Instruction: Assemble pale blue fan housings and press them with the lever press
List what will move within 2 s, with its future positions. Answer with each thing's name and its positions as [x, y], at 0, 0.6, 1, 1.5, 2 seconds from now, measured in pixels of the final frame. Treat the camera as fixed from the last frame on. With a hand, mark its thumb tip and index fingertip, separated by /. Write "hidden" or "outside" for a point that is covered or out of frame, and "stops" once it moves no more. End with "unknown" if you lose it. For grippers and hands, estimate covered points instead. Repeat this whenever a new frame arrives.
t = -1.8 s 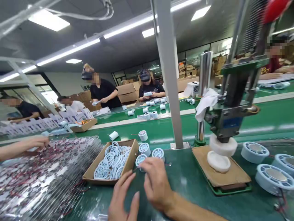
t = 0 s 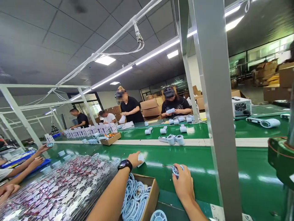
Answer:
pale blue fan housing with motor and wires: [177, 171] [180, 167] [191, 186] outside hidden
pale blue fan housing with motor and wires: [141, 159] [149, 169] [172, 215] outside outside
left hand: [143, 161]/[142, 156] [144, 179]/[155, 158] unknown
right hand: [176, 174]/[173, 166] [177, 169]/[177, 159] [186, 181]/[185, 169] outside outside

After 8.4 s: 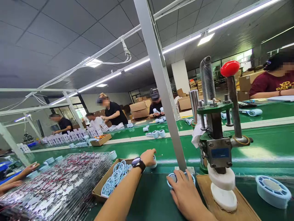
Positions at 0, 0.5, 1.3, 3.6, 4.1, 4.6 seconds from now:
pale blue fan housing with motor and wires: [172, 181] [176, 190] [176, 190] [176, 190] [169, 188] [168, 186]
pale blue fan housing with motor and wires: [153, 161] [149, 208] outside hidden hidden hidden
left hand: [158, 160]/[157, 155] [150, 218]/[154, 191] outside/[162, 219] unknown
right hand: [172, 189]/[166, 179] outside/[156, 218] outside outside [173, 196]/[167, 181] [168, 193]/[164, 178]

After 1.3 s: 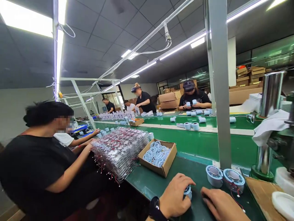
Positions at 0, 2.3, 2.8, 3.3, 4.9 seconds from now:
pale blue fan housing with motor and wires: [214, 176] [214, 176] [205, 168] [210, 164] [220, 179]
right hand: [207, 196]/[204, 203] [147, 186]/[143, 179] [208, 175]/[202, 162] [208, 170]/[205, 157] [220, 180]/[219, 165]

